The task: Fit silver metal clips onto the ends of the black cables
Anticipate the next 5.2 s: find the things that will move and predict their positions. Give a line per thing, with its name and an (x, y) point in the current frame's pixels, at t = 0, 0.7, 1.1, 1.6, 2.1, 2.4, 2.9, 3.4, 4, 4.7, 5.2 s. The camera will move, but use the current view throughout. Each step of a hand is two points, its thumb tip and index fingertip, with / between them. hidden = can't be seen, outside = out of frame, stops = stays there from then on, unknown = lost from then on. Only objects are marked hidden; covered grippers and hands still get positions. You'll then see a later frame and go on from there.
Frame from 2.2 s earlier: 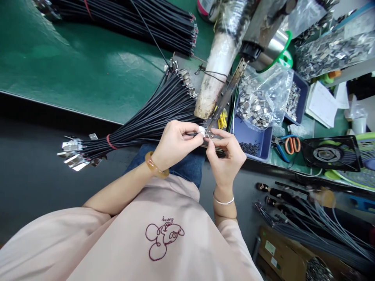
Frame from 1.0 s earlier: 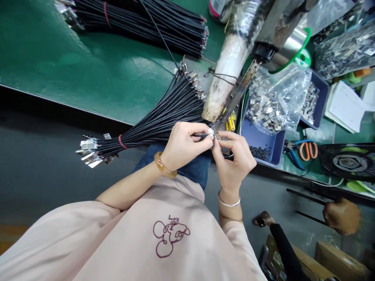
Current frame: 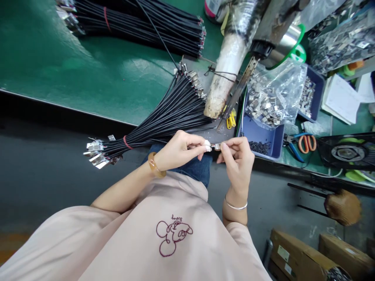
black cable: (196, 146) (200, 142) (203, 147) (198, 139) (199, 139) (200, 139) (200, 142) (200, 144) (200, 138) (202, 134) (203, 138)
silver metal clip: (216, 147) (212, 136) (220, 144) (215, 142) (217, 137) (216, 141) (215, 140) (215, 144) (219, 140) (216, 134) (218, 139)
left hand: (211, 149)/(203, 160) (209, 149)/(210, 142) (212, 146)/(214, 146) (213, 143)/(205, 152) (209, 144)/(208, 145) (210, 144)/(208, 144) (209, 145)/(207, 146) (210, 146)/(209, 146) (215, 140)/(212, 144) (214, 134)/(213, 137) (215, 139)/(213, 143)
right hand: (222, 145)/(224, 147) (215, 144)/(210, 144) (274, 138)/(263, 141) (242, 128)/(242, 129) (238, 141)/(241, 142) (221, 139)/(217, 143) (217, 140)/(215, 146) (217, 143)/(216, 148) (228, 145)/(228, 145) (222, 136)/(221, 137) (223, 143)/(222, 145)

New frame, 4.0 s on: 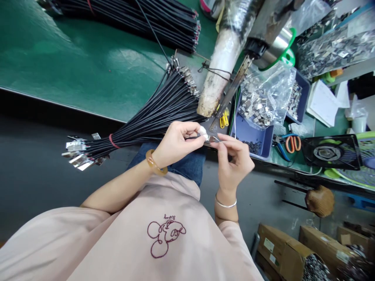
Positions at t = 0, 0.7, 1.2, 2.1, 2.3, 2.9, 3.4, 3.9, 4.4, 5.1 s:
black cable: hidden hidden hidden hidden (192, 144) (189, 137) (191, 141) (193, 138) (192, 135) (194, 133)
silver metal clip: (212, 139) (209, 134) (210, 138) (199, 149) hidden hidden hidden hidden hidden hidden
silver metal clip: hidden hidden hidden hidden (256, 127) (250, 133) (212, 138) (212, 140) (211, 133) (211, 133)
left hand: (207, 139)/(204, 143) (207, 133)/(206, 137) (208, 139)/(206, 142) (199, 128)/(199, 131) (204, 146)/(205, 147) (204, 142)/(202, 140) (207, 146)/(204, 146) (205, 142)/(205, 143) (206, 135)/(205, 139) (208, 134)/(204, 139)
right hand: (220, 145)/(220, 144) (214, 136)/(213, 136) (215, 142)/(214, 144) (254, 124)/(255, 125) (255, 129)/(257, 131) (247, 135)/(252, 140) (216, 143)/(216, 144) (216, 148)/(216, 149) (213, 143)/(212, 145) (210, 143)/(209, 147)

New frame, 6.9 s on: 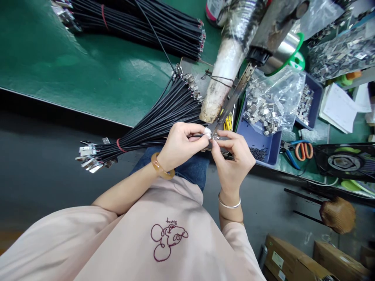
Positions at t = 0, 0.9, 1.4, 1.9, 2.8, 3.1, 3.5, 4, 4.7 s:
black cable: (196, 136) (196, 137) (197, 137) (198, 138) (195, 139) (195, 138) (198, 144) (194, 146) (192, 146)
silver metal clip: (214, 137) (214, 138) (215, 138) (215, 140) (214, 137) (214, 138) (216, 147) stops
left hand: (208, 137)/(206, 146) (209, 139)/(210, 146) (209, 140)/(208, 148) (209, 142)/(210, 148) (210, 140)/(209, 141) (210, 139)/(209, 141) (208, 147)/(211, 149) (209, 151)/(204, 152) (205, 150)/(204, 152)
right hand: (215, 142)/(213, 145) (216, 146)/(217, 151) (215, 144)/(214, 146) (215, 147)/(215, 150) (215, 141)/(213, 144) (213, 143)/(212, 146) (222, 143)/(224, 145) (216, 151)/(215, 152) (232, 146)/(230, 150)

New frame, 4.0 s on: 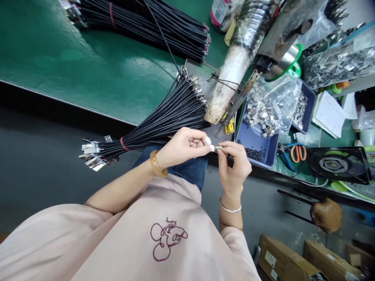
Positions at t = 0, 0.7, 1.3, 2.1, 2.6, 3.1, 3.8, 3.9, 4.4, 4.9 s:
black cable: (198, 145) (196, 146) (196, 144) (198, 146) (198, 144) (198, 141) (200, 140) (200, 141) (195, 148) (178, 145)
silver metal clip: (218, 148) (218, 148) (216, 145) (215, 146) (218, 145) (216, 142) (216, 142) (216, 142) (215, 152) (212, 156)
left hand: (213, 150)/(208, 152) (209, 150)/(207, 152) (210, 148)/(205, 150) (210, 148)/(205, 148) (212, 147)/(213, 146) (212, 142)/(211, 144) (214, 140)/(211, 144) (213, 141)/(210, 145) (204, 154)/(206, 144) (143, 144)/(146, 117)
right hand: (219, 151)/(219, 152) (235, 147)/(233, 151) (247, 133)/(248, 136) (219, 146)/(214, 151) (241, 154)/(241, 151) (219, 145)/(220, 148) (219, 145)/(220, 149) (219, 147)/(219, 150) (219, 155)/(218, 155) (215, 157)/(213, 159)

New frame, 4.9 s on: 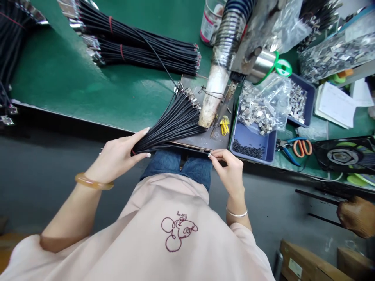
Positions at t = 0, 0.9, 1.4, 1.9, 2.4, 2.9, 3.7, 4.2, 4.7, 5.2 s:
bundle of black cables with red band: (159, 133) (157, 121) (154, 127) stops
clear plastic bag of silver clips: (263, 104) (263, 104) (263, 104) (263, 101) (261, 104) (273, 103) (274, 108) stops
silver metal clip: hidden hidden hidden hidden hidden hidden hidden hidden (239, 148) (211, 146)
left hand: (150, 150)/(151, 127) (151, 128)/(158, 110) (186, 138)/(189, 137) (198, 134)/(198, 133) (199, 133)/(199, 131) (199, 134)/(199, 131) (197, 134)/(200, 133) (202, 143)/(202, 144) (204, 147)/(207, 148) (206, 148)/(207, 150)
right hand: (212, 156)/(211, 158) (218, 155)/(216, 156) (232, 152)/(233, 153) (262, 123)/(262, 125) (271, 79)/(274, 82) (300, 92)/(304, 96) (296, 129)/(296, 131) (245, 133)/(244, 134) (236, 147)/(239, 153) (211, 150)/(210, 150)

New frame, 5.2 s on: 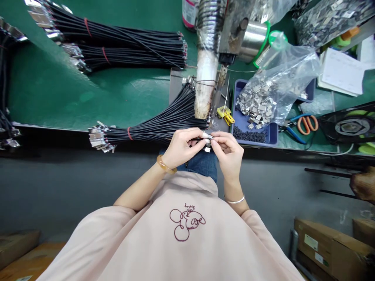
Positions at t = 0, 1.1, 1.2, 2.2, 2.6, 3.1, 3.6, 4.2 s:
black cable: (196, 140) (194, 139) (194, 139) (195, 133) stops
silver metal clip: (211, 137) (214, 135) (212, 136) (211, 131) stops
left hand: (207, 140)/(208, 142) (209, 141)/(206, 142) (209, 140)/(206, 142) (207, 134)/(205, 139) (207, 131)/(209, 133) (206, 135)/(205, 139) (207, 134)/(208, 136) (205, 134)/(208, 135)
right hand: (212, 141)/(211, 142) (221, 142)/(219, 142) (218, 143)/(217, 143) (214, 139)/(213, 143) (213, 137)/(211, 140) (213, 141)/(211, 144) (214, 136)/(213, 139) (214, 138)/(212, 141)

